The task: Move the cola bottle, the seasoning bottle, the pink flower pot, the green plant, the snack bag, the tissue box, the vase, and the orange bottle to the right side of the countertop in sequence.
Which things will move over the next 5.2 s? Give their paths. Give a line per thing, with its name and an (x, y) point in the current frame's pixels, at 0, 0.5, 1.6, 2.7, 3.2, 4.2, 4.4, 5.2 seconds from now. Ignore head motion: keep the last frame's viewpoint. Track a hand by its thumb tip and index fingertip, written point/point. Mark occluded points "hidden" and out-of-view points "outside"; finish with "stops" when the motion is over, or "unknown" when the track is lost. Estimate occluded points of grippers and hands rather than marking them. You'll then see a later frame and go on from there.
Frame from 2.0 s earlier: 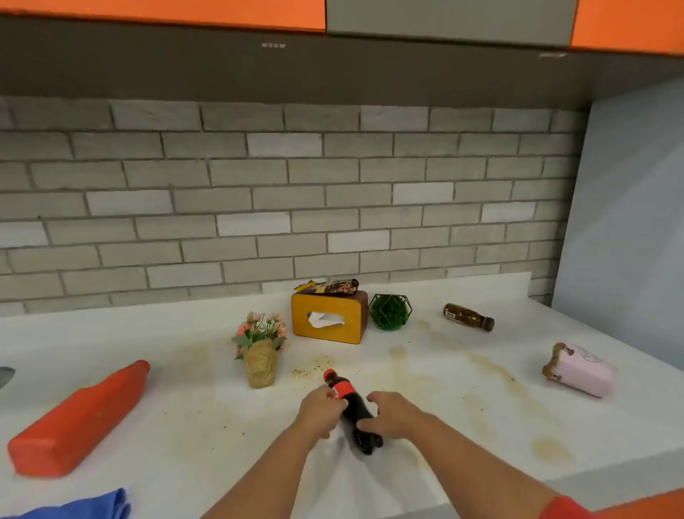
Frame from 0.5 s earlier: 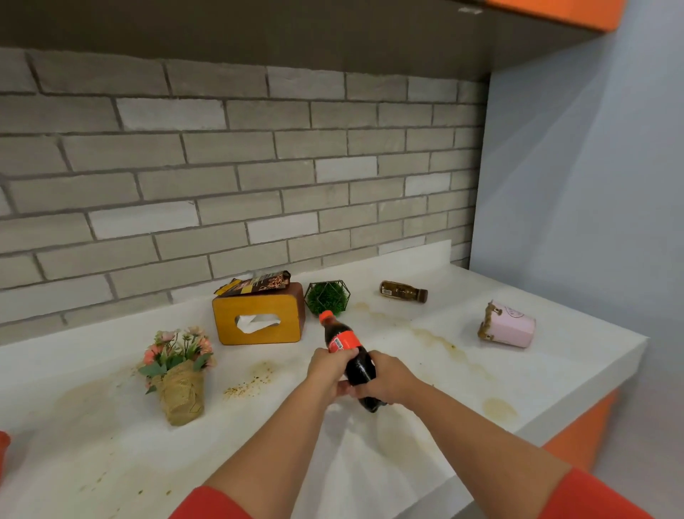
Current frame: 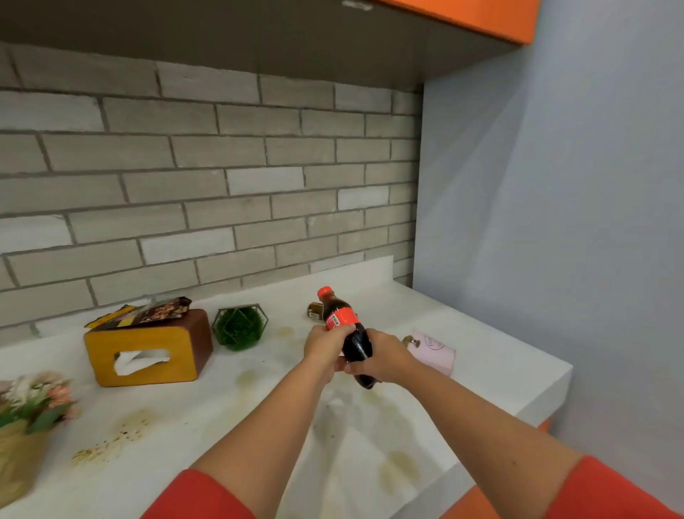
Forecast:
cola bottle with red cap: (348, 335) (395, 291) (410, 253) (398, 258) stops
small brown seasoning bottle: (316, 311) (316, 311) (316, 311) (316, 311) (316, 311) (343, 320) (343, 320) (373, 280)
left hand: (354, 328)/(344, 330) (397, 285)/(384, 288) (413, 261)/(406, 256) (404, 265)/(393, 254) (397, 264)/(386, 256) (334, 317)/(339, 307) (338, 319)/(341, 309) (369, 290)/(371, 275)
right hand: (343, 367)/(354, 342) (391, 314)/(397, 300) (412, 277)/(412, 262) (392, 279)/(395, 266) (391, 283)/(395, 272) (349, 319)/(356, 322) (349, 313)/(350, 322) (381, 268)/(377, 276)

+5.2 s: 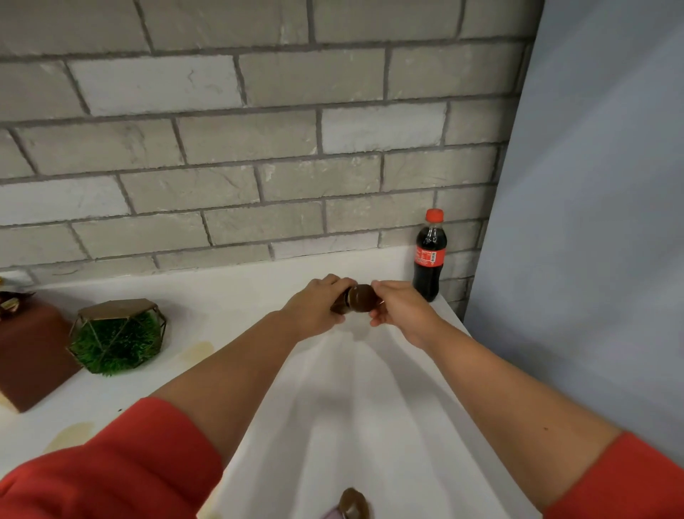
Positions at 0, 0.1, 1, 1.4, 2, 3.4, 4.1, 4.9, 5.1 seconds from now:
small brown seasoning bottle: (353, 300) (364, 289) (395, 270) stops
pink flower pot with rope handles: (344, 510) (344, 510) (344, 510) (344, 510) (344, 510) outside (399, 490) (459, 332) (455, 316)
left hand: (341, 317)/(358, 286) (359, 309)/(368, 278) (392, 266)/(396, 248) (393, 274)/(384, 250) (385, 283)/(375, 256) outside outside (428, 303)/(441, 309) (427, 303)/(431, 300)
right hand: (373, 282)/(361, 294) (383, 270)/(370, 277) (390, 243)/(398, 235) (391, 250)/(396, 238) (392, 247)/(393, 220) outside/(342, 491) outside/(432, 396) (434, 363)/(471, 316) (431, 346)/(468, 299)

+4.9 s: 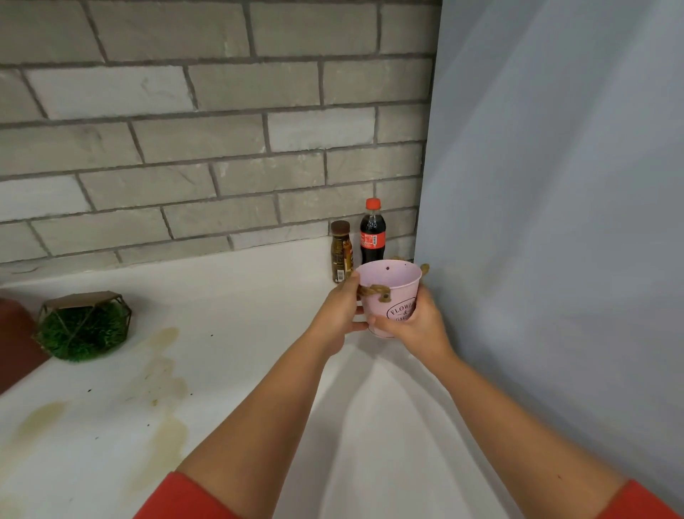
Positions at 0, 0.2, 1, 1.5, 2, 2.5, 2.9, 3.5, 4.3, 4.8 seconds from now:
pink flower pot with rope handles: (389, 296) (388, 286) (385, 275) stops
green plant in geometric wire frame: (83, 326) (83, 326) (83, 326) (83, 326) (83, 326) (83, 326) (83, 326) (88, 321) (245, 303) (361, 315)
left hand: (357, 270)/(371, 277) (360, 273)/(366, 272) (361, 269)/(361, 263) (360, 271)/(357, 266) (345, 285)/(341, 280) (230, 316)/(227, 306) (107, 332)/(97, 319) (89, 325)/(91, 326) (229, 289)/(229, 295) (331, 299)/(332, 310)
right hand: (366, 319)/(397, 282) (367, 309)/(398, 270) (365, 295)/(393, 263) (364, 302)/(394, 271) (355, 317)/(365, 309) (243, 345)/(256, 328) (161, 367)/(182, 339) (150, 382)/(176, 355) (229, 346)/(278, 305) (352, 322)/(384, 288)

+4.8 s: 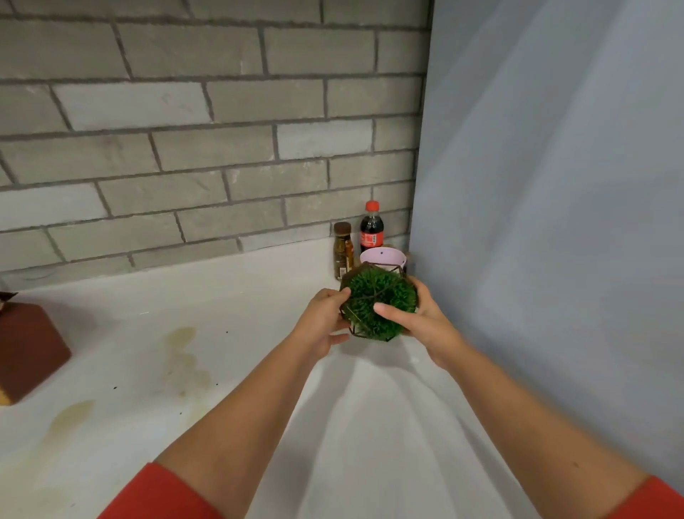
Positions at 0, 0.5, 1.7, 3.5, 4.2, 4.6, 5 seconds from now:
green plant in geometric wire frame: (378, 302) (414, 309) (412, 313) (411, 304) stops
brown and yellow snack bag: outside outside outside outside (47, 269) (232, 266) (379, 296)
left hand: (349, 289)/(350, 300) (386, 308)/(405, 329) (377, 308)/(370, 311) outside (16, 296)/(13, 311) (200, 295)/(197, 308) (364, 329)/(367, 325)
right hand: (372, 307)/(394, 279) (394, 290)/(413, 284) (384, 276)/(390, 258) (99, 361)/(108, 359) (119, 318)/(123, 324) (253, 280)/(263, 282) (399, 301)/(381, 296)

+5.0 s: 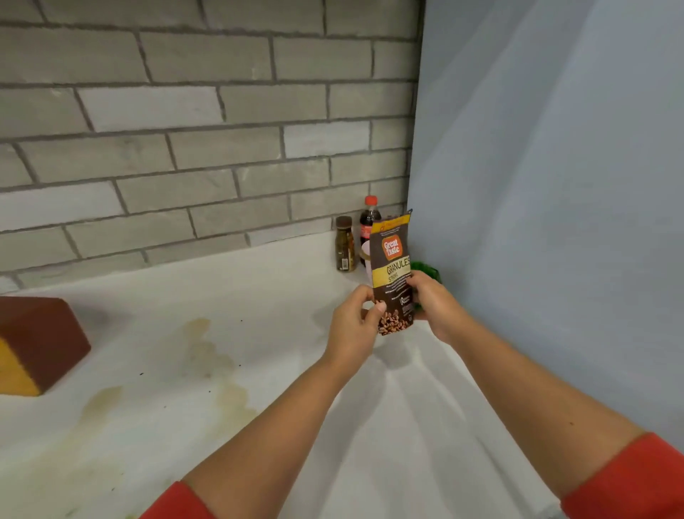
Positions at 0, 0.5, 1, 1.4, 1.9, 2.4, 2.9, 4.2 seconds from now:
brown and yellow snack bag: (391, 274) (446, 304) (445, 299) (444, 299) (440, 305) stops
brown tissue box with yellow lid: (37, 345) (37, 345) (37, 345) (37, 345) (37, 345) (37, 345) (37, 345) (51, 343)
left hand: (381, 302)/(384, 298) (429, 333)/(433, 325) (429, 329)/(430, 318) (433, 334)/(424, 320) (370, 346)/(366, 339) (158, 407)/(161, 400) (1, 402)/(21, 398) outside
right hand: (408, 279)/(391, 276) (456, 317)/(442, 299) (452, 310)/(447, 288) (451, 322)/(449, 303) (409, 355)/(418, 355) (228, 409)/(235, 401) (115, 395)/(150, 357) outside/(15, 303)

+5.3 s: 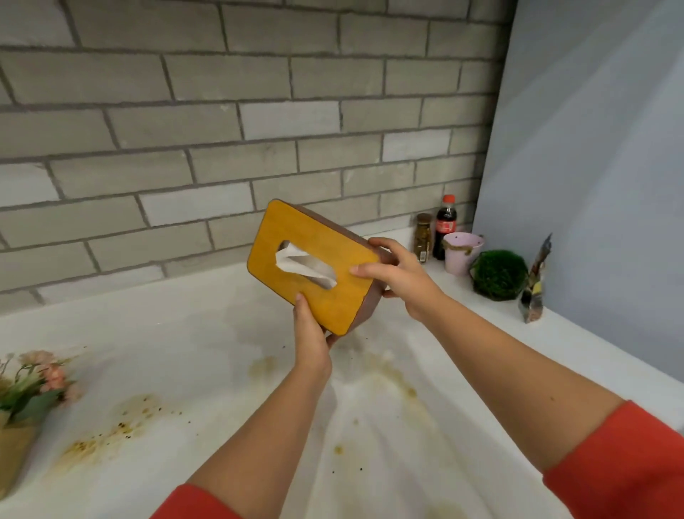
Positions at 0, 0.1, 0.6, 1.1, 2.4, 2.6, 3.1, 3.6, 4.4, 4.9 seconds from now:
brown tissue box with yellow lid: (318, 266) (346, 270) (491, 281) (606, 336) (584, 340) (592, 341) (603, 330) (603, 330) hidden hidden
left hand: (299, 291)/(309, 288) (335, 292)/(343, 289) (518, 307)/(510, 303) (640, 343)/(670, 380) (645, 334)/(595, 313) (634, 326)/(589, 301) (513, 321)/(510, 328) (320, 372)/(311, 355) (53, 448)/(20, 424) (26, 438)/outside
right hand: (352, 269)/(365, 240) (390, 274)/(401, 242) (610, 291)/(607, 263) outside outside outside (549, 302)/(543, 307) (355, 359)/(354, 368) (70, 461)/(83, 425) (49, 452)/(73, 419)

